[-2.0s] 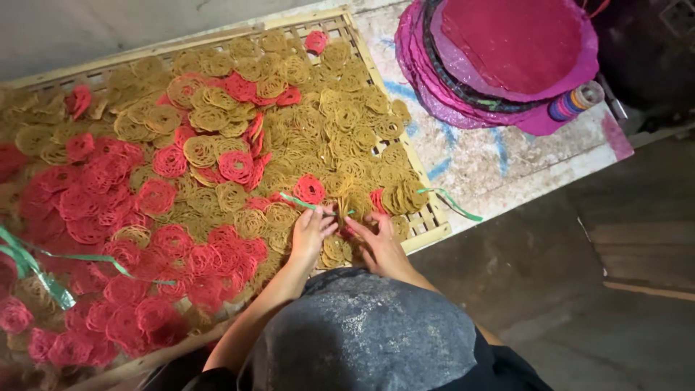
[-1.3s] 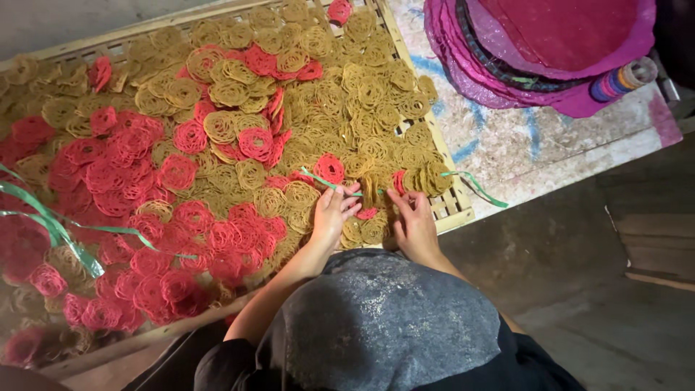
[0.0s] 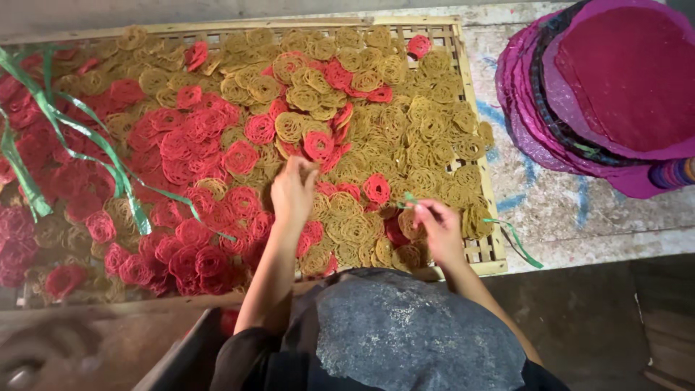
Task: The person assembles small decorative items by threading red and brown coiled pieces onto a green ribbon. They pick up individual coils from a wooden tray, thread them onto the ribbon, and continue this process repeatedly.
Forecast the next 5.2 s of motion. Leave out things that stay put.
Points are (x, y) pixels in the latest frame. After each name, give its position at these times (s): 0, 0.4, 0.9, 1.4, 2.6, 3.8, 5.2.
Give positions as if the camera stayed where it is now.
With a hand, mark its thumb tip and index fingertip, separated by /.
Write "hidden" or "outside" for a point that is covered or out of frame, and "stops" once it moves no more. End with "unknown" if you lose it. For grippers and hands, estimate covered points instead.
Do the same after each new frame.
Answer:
green ribbon with threaded coils: (410, 202) (405, 214) (402, 215) (400, 216) (413, 225) (420, 214) (428, 211)
brown coil: (303, 169) (381, 198) (386, 203) (389, 206) (403, 218) (410, 230) (416, 231)
left hand: (314, 172)/(308, 165) (371, 197)/(377, 189) (379, 202)/(383, 191) (382, 208)/(389, 195) (413, 209)/(420, 204) (410, 201)/(418, 188) (351, 182)/(351, 176)
right hand: (417, 209)/(411, 209) (400, 214)/(400, 210) (397, 213)/(396, 208) (396, 213)/(398, 210) (418, 232)/(417, 218) (420, 225)/(419, 219) (417, 207)/(416, 207)

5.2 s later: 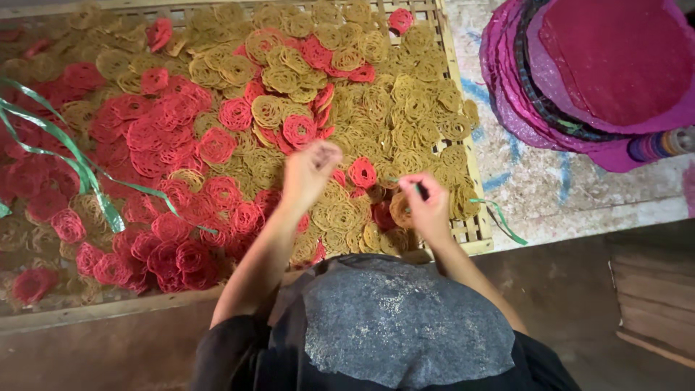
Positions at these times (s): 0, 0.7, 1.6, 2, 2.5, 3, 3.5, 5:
green ribbon with threaded coils: (413, 188) (398, 194) (396, 193) (396, 191) (394, 188) (395, 189) (404, 197) (403, 182)
brown coil: hidden (295, 136) (320, 145) (368, 171) (377, 176) (379, 178) (390, 181) (394, 205)
brown coil: hidden (321, 122) (345, 151) stops
left hand: (333, 161)/(332, 155) (298, 143)/(297, 126) (320, 145)/(323, 132) (357, 169)/(364, 156) (368, 176)/(377, 159) (369, 184)/(380, 162) (381, 182)/(385, 175) (338, 153)/(334, 141)
right hand: (402, 184)/(400, 185) (386, 192)/(387, 192) (385, 191)/(387, 192) (382, 187)/(384, 185) (383, 184)/(384, 183) (381, 183)/(385, 184) (389, 190)/(398, 174) (404, 186)/(388, 187)

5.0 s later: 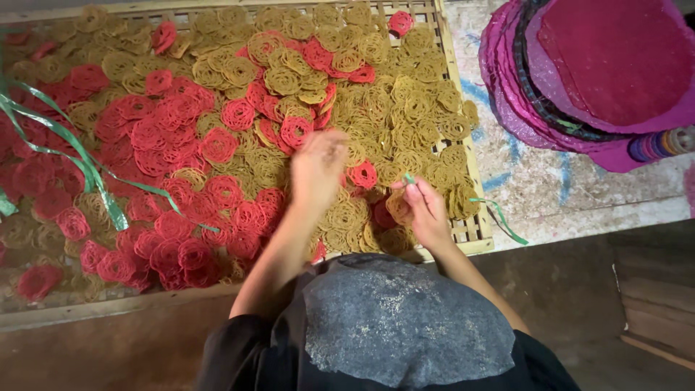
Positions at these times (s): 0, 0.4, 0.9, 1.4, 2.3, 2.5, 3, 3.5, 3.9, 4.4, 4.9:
green ribbon with threaded coils: (408, 182) (381, 188) (387, 192) (392, 192) (387, 186) (394, 193) (396, 192) (412, 183) (388, 184) (393, 187) (398, 192)
red coil: (296, 131) (330, 142) (379, 179) (386, 180) (375, 175) (387, 184) (402, 200) (402, 209) (396, 211) (395, 212) hidden
red coil: (363, 174) (363, 174) hidden hidden hidden hidden hidden (366, 175) (375, 170) (389, 183) (395, 208)
left hand: (344, 153)/(341, 141) (326, 152)/(320, 143) (376, 192)/(387, 171) (383, 192)/(387, 173) (367, 183)/(369, 163) (374, 198)/(385, 176) (388, 188)/(393, 180) (359, 187)/(376, 164) (359, 165)/(367, 159) (378, 186)/(393, 174) (394, 187)/(403, 180)
right hand: (409, 187)/(394, 188) (384, 189)/(380, 196) (386, 187)/(383, 191) (390, 195)/(380, 178) (391, 191)/(400, 159) (391, 191)/(402, 156) (418, 204)/(406, 189) (414, 190)/(403, 194) (395, 189)/(395, 191) (395, 189)/(391, 185) (400, 201)/(401, 191)

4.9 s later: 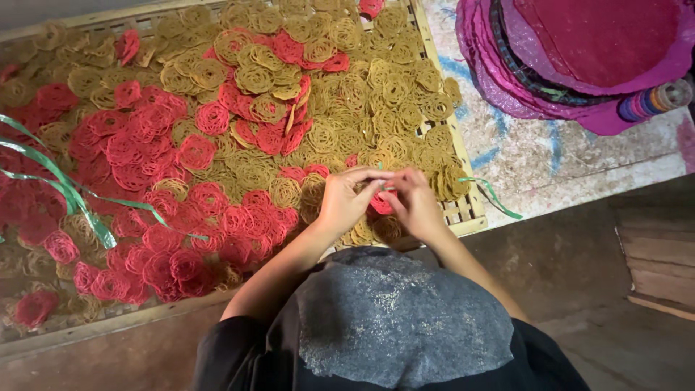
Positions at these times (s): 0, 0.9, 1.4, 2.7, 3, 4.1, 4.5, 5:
green ribbon with threaded coils: (386, 185) (371, 186) (370, 162) (381, 170) (371, 171) (376, 173) stops
red coil: hidden hidden hidden (329, 138) (352, 163) (359, 165) (362, 168) (364, 169)
left hand: (380, 180)/(389, 172) (373, 186)/(381, 175) (368, 203)/(367, 180) (312, 138)/(315, 142) (337, 162)/(338, 164) (349, 165)/(347, 166) (354, 167)/(352, 166) (359, 174)/(352, 173)
right hand: (389, 193)/(389, 183) (382, 191)/(375, 174) (373, 167)/(369, 167) (382, 171)/(381, 168) (374, 170)/(375, 168) stops

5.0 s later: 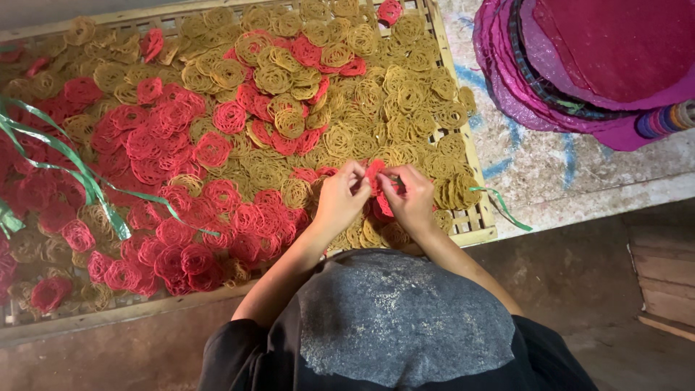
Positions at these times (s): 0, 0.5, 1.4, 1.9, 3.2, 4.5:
green ribbon with threaded coils: (389, 181) (405, 175) (387, 183) (387, 183) (392, 197) (388, 188)
red coil: (375, 175) (374, 176) (371, 174) (375, 180) hidden (390, 202)
left hand: (369, 180)/(362, 178) (361, 182)/(355, 180) (363, 179)/(356, 178) (369, 185)/(362, 181) (378, 184)/(397, 196) (383, 187)/(383, 184)
right hand: (381, 176)/(386, 174) (392, 171)/(387, 166) (380, 181)/(377, 170) (386, 180)/(383, 153) (391, 198)/(387, 192) (396, 184)/(392, 182)

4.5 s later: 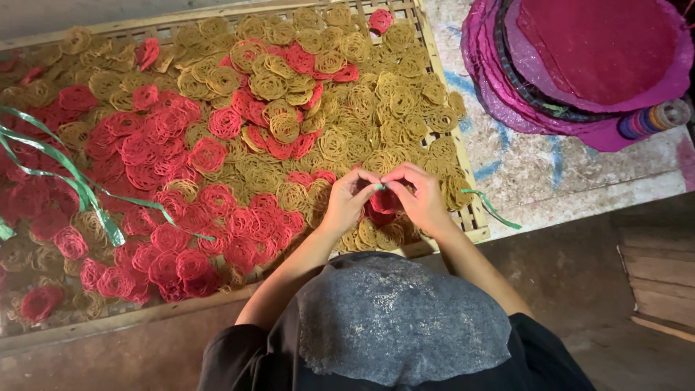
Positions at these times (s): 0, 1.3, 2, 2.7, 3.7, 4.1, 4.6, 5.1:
green ribbon with threaded coils: (382, 187) (380, 183) (384, 182) (376, 179) (374, 185) (367, 195) stops
brown coil: hidden hidden hidden hidden (312, 186) (348, 187) (356, 183) (359, 184)
left hand: (377, 187)/(377, 183) (374, 186)/(379, 186) (377, 196)/(386, 187) (379, 181)/(385, 178) (310, 181)/(302, 169) (336, 180)/(344, 168) (347, 181)/(351, 164) (350, 187)/(355, 165)
right hand: (390, 183)/(386, 182) (384, 182)/(386, 181) (388, 181)/(393, 179) (386, 187)/(379, 183) (377, 185)/(379, 183) (366, 195)/(368, 191) stops

